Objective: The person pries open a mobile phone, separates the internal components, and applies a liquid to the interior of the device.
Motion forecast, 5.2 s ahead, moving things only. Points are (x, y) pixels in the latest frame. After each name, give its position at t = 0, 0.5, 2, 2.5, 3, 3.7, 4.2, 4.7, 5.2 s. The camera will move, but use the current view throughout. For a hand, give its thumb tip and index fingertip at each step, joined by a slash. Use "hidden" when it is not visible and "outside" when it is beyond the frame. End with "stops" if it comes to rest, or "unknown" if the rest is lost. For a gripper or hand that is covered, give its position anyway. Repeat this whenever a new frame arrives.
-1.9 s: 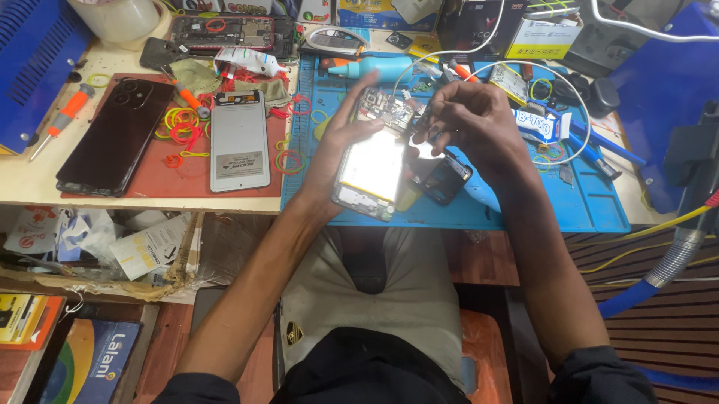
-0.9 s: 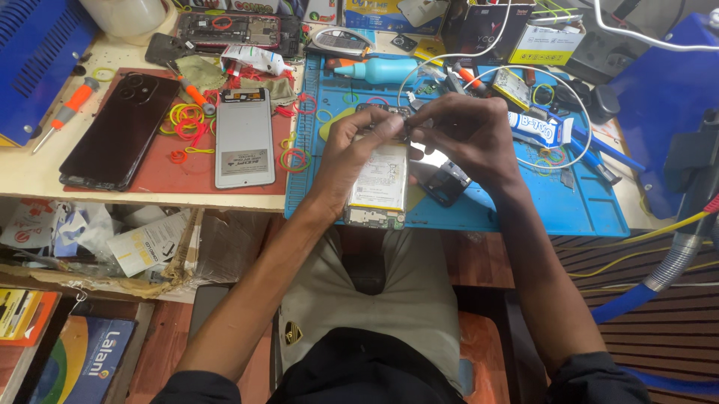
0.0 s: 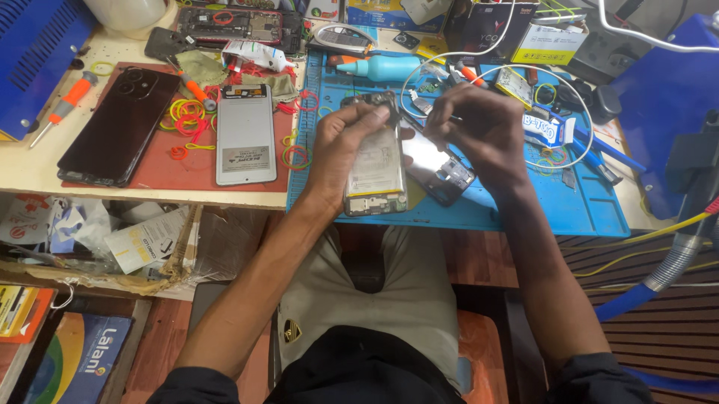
small round fingerprint sensor with flex cable: hidden hidden (422, 113) (411, 114) (414, 123) (414, 126) (414, 122) (417, 118) (418, 116)
left hand: (386, 113)/(395, 122) (384, 108)/(390, 115) (410, 117)/(411, 118) (402, 122)/(407, 123) (405, 128)/(407, 128) (405, 128)/(405, 128) (403, 127)/(405, 128) (407, 123)/(409, 125) (393, 115)/(393, 112)
right hand: (434, 128)/(440, 124) (429, 128)/(432, 108) (426, 132)/(432, 114) (420, 124)/(420, 109) (424, 133)/(424, 117) (426, 137)/(425, 124) (430, 131)/(426, 118) (431, 123)/(427, 115) (433, 118)/(432, 108)

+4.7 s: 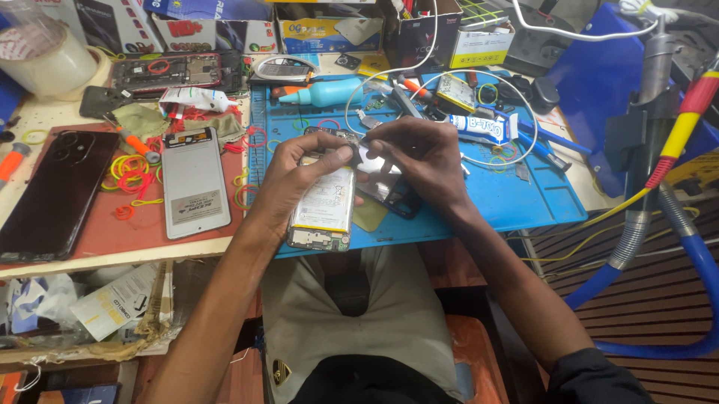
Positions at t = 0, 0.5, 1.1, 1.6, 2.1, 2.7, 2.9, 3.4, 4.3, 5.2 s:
opened phone with exposed battery: (325, 191) (319, 186) (304, 172) (318, 184) (296, 162) (273, 156) (273, 157) (276, 161) (282, 162) (273, 154)
dark phone back cover: (388, 185) (388, 185) (388, 185) (388, 185) (388, 185) (388, 185) (388, 185) (388, 185) (388, 185) (330, 176)
left hand: (347, 152)/(352, 152) (334, 145)/(336, 141) (304, 127)/(302, 131) (344, 153)/(342, 148) (275, 110)/(277, 88) (226, 122)/(218, 102) (227, 122)/(220, 103) (231, 123)/(228, 103) (238, 123)/(234, 105) (211, 123)/(233, 87)
right hand: (375, 146)/(371, 138) (376, 141)/(374, 131) (377, 149)/(371, 137) (372, 151)/(370, 118) (410, 113)/(407, 101) (433, 119)/(416, 97) (400, 133)/(393, 122) (412, 113)/(401, 89) (414, 124)/(398, 115) (374, 197)/(327, 140)

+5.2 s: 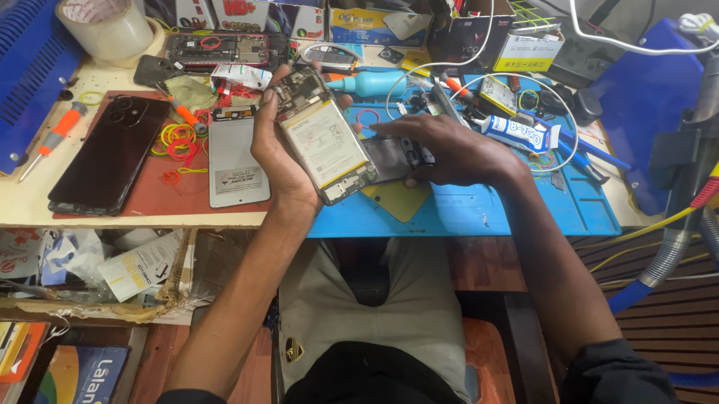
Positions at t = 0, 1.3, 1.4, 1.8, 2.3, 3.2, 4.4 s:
opened phone with exposed battery: (321, 135) (326, 142) (326, 141) (326, 142) (332, 147) (383, 164) (382, 167)
dark phone back cover: (386, 158) (392, 165) (392, 165) (387, 158) (385, 155) (406, 150) (406, 150)
left hand: (269, 98)/(291, 66) (272, 96)/(296, 71) (272, 97)/(296, 71) (272, 97)/(296, 70) (287, 103)/(313, 75) (379, 168)/(387, 92) (378, 172)/(384, 95)
right hand: (410, 188)/(372, 127) (417, 198)/(386, 122) (414, 197)/(389, 120) (406, 178)/(398, 130) (410, 148)/(402, 117) (382, 145)/(382, 132) (379, 150)/(375, 135)

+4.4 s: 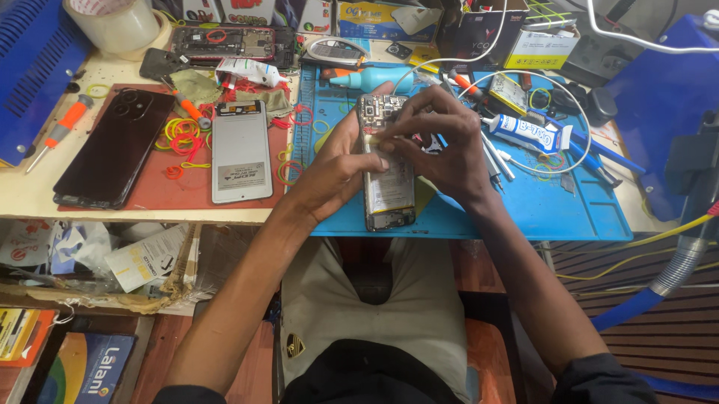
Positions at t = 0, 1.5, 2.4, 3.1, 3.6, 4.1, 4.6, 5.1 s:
opened phone with exposed battery: (388, 163) (382, 159) (373, 158) (375, 159) (372, 158) (367, 138) stops
flat metal pry tool: hidden hidden (449, 118) (449, 118) (449, 118) (449, 118) (449, 118) (470, 93)
left hand: (383, 168)/(392, 89) (372, 143)/(379, 80) (342, 94)/(376, 77) (344, 92)/(379, 78) (362, 115)/(386, 91) (370, 127)/(372, 82) (378, 139)/(385, 98) (378, 142)/(392, 108)
right hand: (385, 145)/(381, 130) (393, 149)/(398, 132) outside/(479, 390) (479, 305)/(502, 295) (426, 104)/(418, 118) (483, 92)/(489, 97) (465, 120)/(472, 126) (467, 95)/(464, 96)

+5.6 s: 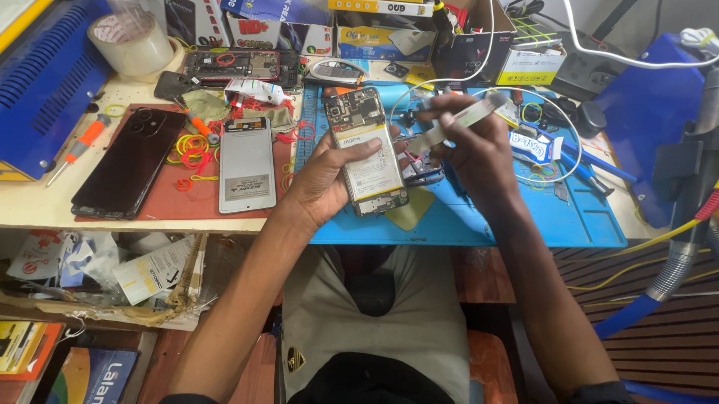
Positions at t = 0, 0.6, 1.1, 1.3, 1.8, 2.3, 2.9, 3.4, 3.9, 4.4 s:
opened phone with exposed battery: (365, 151) (356, 145) (354, 145) (354, 146) (356, 151) (354, 152) (357, 152) (328, 147) (327, 148) (355, 148)
flat metal pry tool: (456, 123) (444, 144) (440, 149) (437, 153) (433, 152) (438, 142) (432, 123) (370, 84) (375, 89) (406, 103)
turquoise squeeze bottle: (390, 95) (390, 95) (390, 95) (390, 95) (390, 95) (390, 95) (390, 95) (390, 95) (368, 67) (459, 59)
left hand: (376, 145)/(381, 121) (368, 141)/(371, 115) (368, 142)/(371, 114) (369, 146)/(366, 112) (375, 156)/(367, 102) (369, 143)/(371, 111) (380, 157)/(369, 92) (309, 111)/(329, 94) (255, 115)/(323, 95) (297, 104)/(363, 115)
right hand: (449, 120)/(440, 106) (407, 152)/(414, 140) (406, 154)/(413, 139) (401, 156)/(412, 142) (400, 159)/(411, 145) (406, 153)/(408, 147) (392, 143)/(404, 130) (422, 99)/(425, 92) (391, 91)/(380, 60) (462, 86)/(472, 45)

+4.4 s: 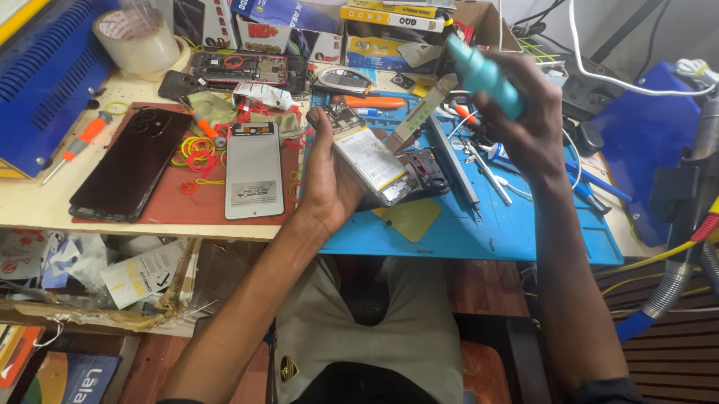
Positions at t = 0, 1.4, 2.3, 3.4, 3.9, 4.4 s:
opened phone with exposed battery: (365, 155) (359, 156) (345, 153) (339, 151) stops
flat metal pry tool: (420, 113) (413, 110) (405, 101) (390, 92) (387, 89) (378, 87)
turquoise squeeze bottle: (485, 76) (475, 122) (464, 114) (445, 133) (428, 137) (442, 128)
left hand: (310, 109)/(373, 123) (303, 114)/(361, 118) (370, 139)/(362, 127) (363, 133)/(353, 122) (360, 131)/(355, 124) (358, 129)/(353, 119)
right hand: (476, 100)/(486, 60) (457, 126)/(473, 100) (472, 119)/(469, 103) (429, 145)/(446, 115) (414, 152)/(424, 126) (430, 146)/(443, 112)

